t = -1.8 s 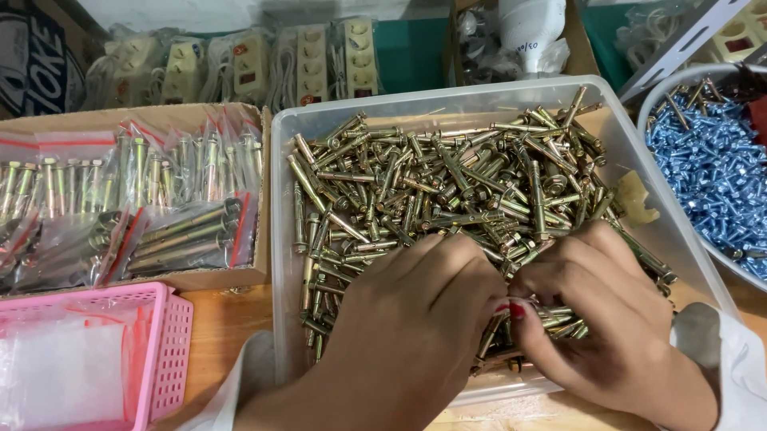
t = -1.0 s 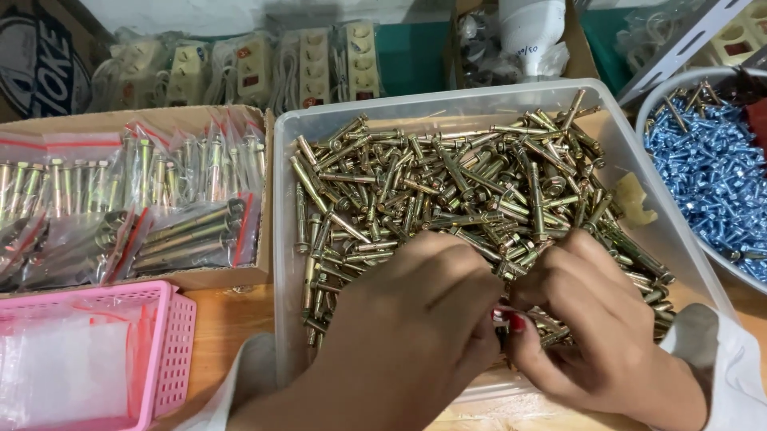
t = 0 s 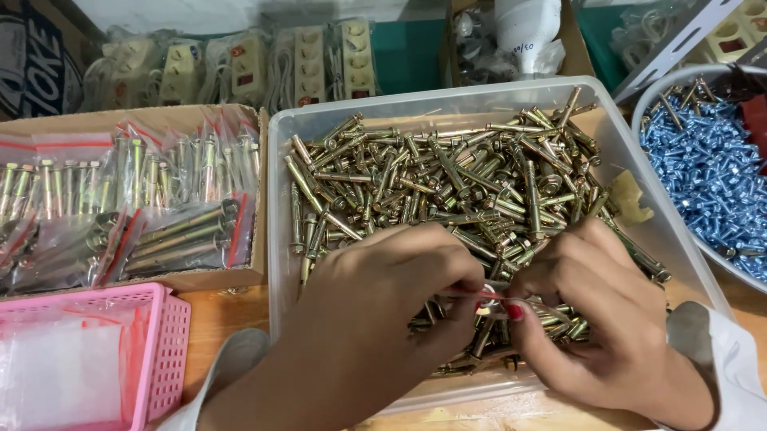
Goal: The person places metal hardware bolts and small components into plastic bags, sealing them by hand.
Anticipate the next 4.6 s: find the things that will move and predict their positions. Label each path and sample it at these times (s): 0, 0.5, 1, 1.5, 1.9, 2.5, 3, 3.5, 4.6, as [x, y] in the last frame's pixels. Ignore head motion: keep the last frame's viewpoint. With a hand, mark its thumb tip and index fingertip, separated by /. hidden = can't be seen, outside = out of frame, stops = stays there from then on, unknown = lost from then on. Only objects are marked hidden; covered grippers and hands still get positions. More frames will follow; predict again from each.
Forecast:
clear zip bag of bolts with red seal: [489, 304] [503, 309] [501, 308] [501, 310] [502, 302] [495, 302] [488, 303] [479, 268] [517, 219]
left hand: [475, 302]/[474, 290] [482, 283]/[482, 287] [485, 289]/[473, 293] [477, 283]/[476, 302] [494, 286]/[486, 282] [485, 294]/[481, 284] [466, 296]/[463, 294] [460, 258]/[461, 256] [475, 255]/[482, 232]
right hand: [512, 299]/[512, 303] [507, 296]/[511, 299] [516, 301]/[514, 297] [507, 302]/[511, 293] [511, 292]/[512, 288] [512, 291]/[512, 288] [507, 297]/[506, 294] [535, 246]/[537, 248] [570, 215]/[561, 195]

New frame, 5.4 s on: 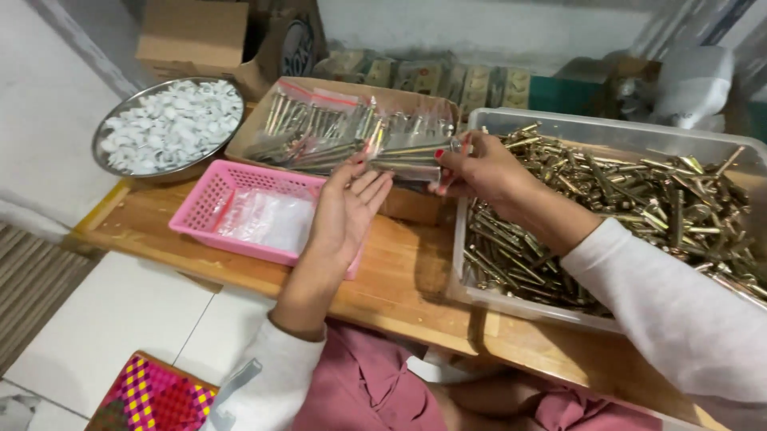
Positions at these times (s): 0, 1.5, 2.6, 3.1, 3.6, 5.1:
clear zip bag of bolts with red seal: [403, 163] [378, 168] [403, 169] stops
clear zip bag with red seal: hidden hidden hidden [285, 226] [295, 213] [620, 220]
left hand: [363, 164]/[364, 153] [375, 201]/[354, 144] [261, 233]/[262, 204] [263, 245]/[270, 232] [266, 235]/[202, 180] [650, 230]/[636, 226]
right hand: [438, 155]/[445, 150] [412, 177]/[402, 166] [330, 248]/[292, 246] [319, 235]/[301, 241] [292, 191]/[270, 193] [627, 238]/[637, 215]

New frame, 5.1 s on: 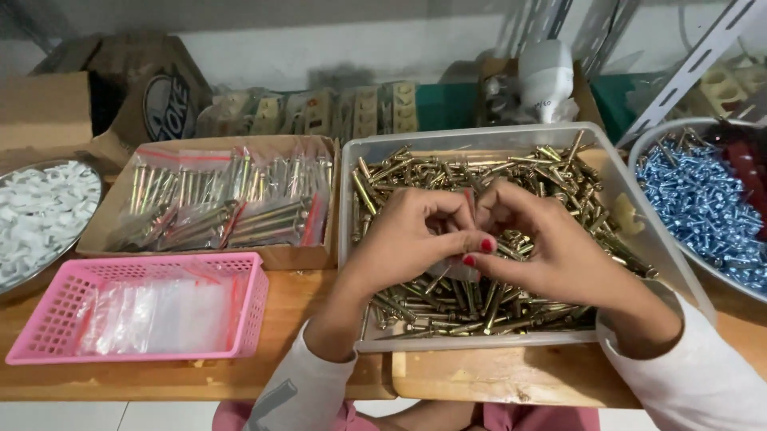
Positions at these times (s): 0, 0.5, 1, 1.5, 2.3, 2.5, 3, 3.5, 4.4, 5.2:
clear zip bag with red seal: [461, 242] [457, 258] [443, 227] [444, 263] [430, 269] [433, 255] [424, 246] [427, 259] [374, 209] [440, 274]
long gold anchor bolt: hidden hidden hidden hidden hidden hidden hidden hidden [589, 159] [504, 221]
left hand: [489, 246]/[476, 245] [457, 283]/[460, 280] [412, 254]/[403, 251] [449, 267]/[468, 233] [467, 297]/[483, 254] [463, 280]/[474, 222] [428, 227]/[434, 168] [451, 253]/[459, 200] [370, 179]/[346, 136] [477, 268]/[506, 258]
right hand: [472, 258]/[472, 235] [454, 286]/[442, 265] [467, 277]/[447, 244] [446, 276]/[446, 285] [453, 351]/[431, 308] [523, 252]/[483, 218] [570, 215]/[544, 189] [580, 180]/[585, 173] [613, 129]/[615, 135] [536, 205]/[511, 195]

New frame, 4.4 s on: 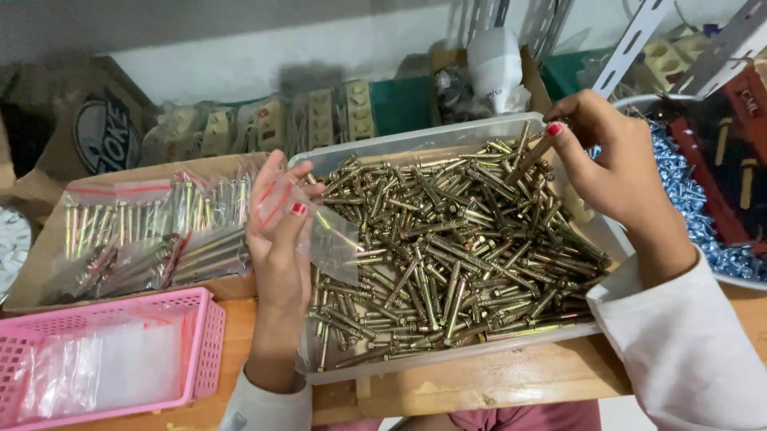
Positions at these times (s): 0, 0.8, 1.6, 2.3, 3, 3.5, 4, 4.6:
clear zip bag with red seal: [314, 232] [386, 297] [384, 283] [375, 273] [379, 269] stops
long gold anchor bolt: [531, 156] [443, 236] [389, 262] [389, 268] [396, 261] stops
left hand: [303, 203]/[276, 157] [419, 290]/[455, 269] [416, 283]/[442, 260] [388, 247]/[428, 225] [387, 235]/[427, 222] [392, 239]/[427, 223] stops
right hand: [549, 124]/[553, 129] [471, 217]/[449, 207] [427, 282]/[408, 251] [577, 211]/[556, 214] [565, 259]/[519, 245] [554, 262]/[510, 244] [528, 287]/[519, 269] [534, 260]/[524, 241]

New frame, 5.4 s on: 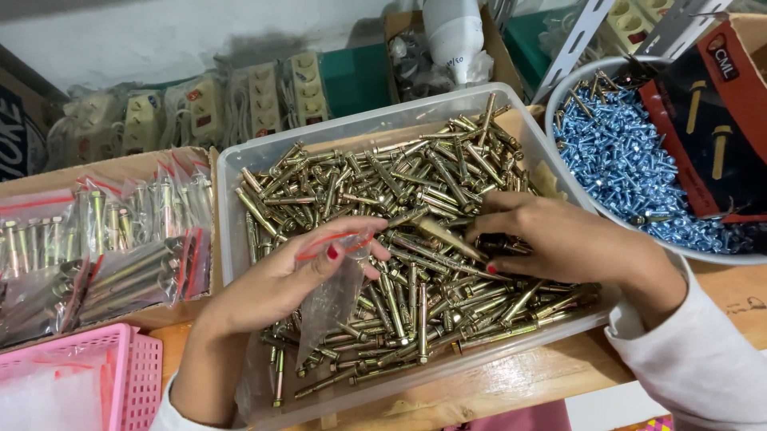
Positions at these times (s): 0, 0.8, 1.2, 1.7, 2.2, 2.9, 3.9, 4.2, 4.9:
clear zip bag with red seal: [330, 291] [330, 299] [330, 299] [314, 306] [317, 298] [329, 286] [330, 280] [331, 277] [329, 285]
long gold anchor bolt: [453, 241] [488, 213] [372, 233] [329, 280] hidden hidden hidden hidden hidden
left hand: [342, 255]/[387, 228] [358, 287]/[394, 244] [363, 299]/[394, 260] [352, 296]/[379, 226] [328, 265]/[380, 228] [336, 248]/[378, 213] stops
right hand: [498, 271]/[470, 245] [545, 170]/[514, 178] [399, 209]/[375, 221] [355, 284]/[329, 259] [430, 239]/[390, 210] [484, 213]/[499, 210] [487, 205]/[432, 211] [461, 221]/[432, 211] [468, 240]/[421, 218]

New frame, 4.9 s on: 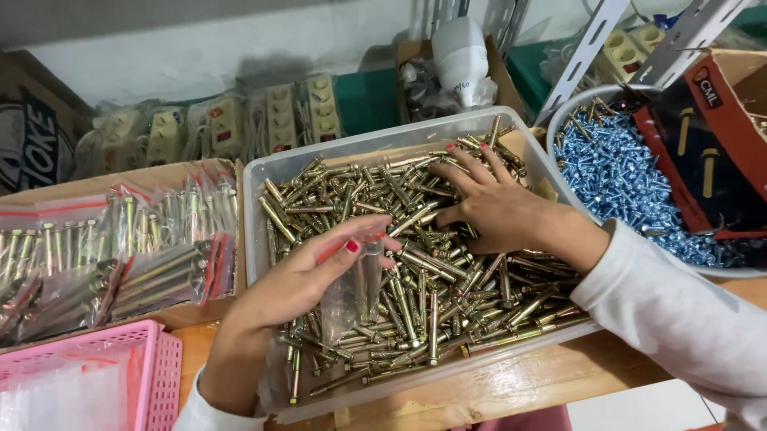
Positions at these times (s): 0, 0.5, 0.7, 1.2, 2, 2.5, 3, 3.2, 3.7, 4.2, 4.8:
clear zip bag with red seal: [352, 283] [350, 283] [350, 280] [350, 284] [343, 290] [354, 293] [349, 299] [346, 299] [359, 293] [386, 243] [391, 239]
long gold anchor bolt: hidden hidden hidden hidden [455, 160] [371, 229] [343, 271] [352, 274] hidden hidden hidden
left hand: [361, 247]/[394, 217] [358, 249]/[393, 219] [357, 246]/[392, 219] [362, 257]/[391, 218] [366, 281]/[394, 229] [377, 293]/[407, 251] [375, 293]/[370, 284] [373, 291]/[371, 279] [370, 281]/[404, 252] [365, 250]/[353, 230] [355, 230]/[358, 228]
right hand: [477, 249]/[432, 228] [445, 228]/[444, 217] [454, 243]/[480, 255] [444, 229]/[439, 208] [455, 182]/[440, 172] [398, 204]/[402, 176] [359, 283]/[363, 270] [355, 294]/[358, 262] [420, 269]/[398, 265] [444, 214]/[429, 225] [441, 217]/[432, 220]

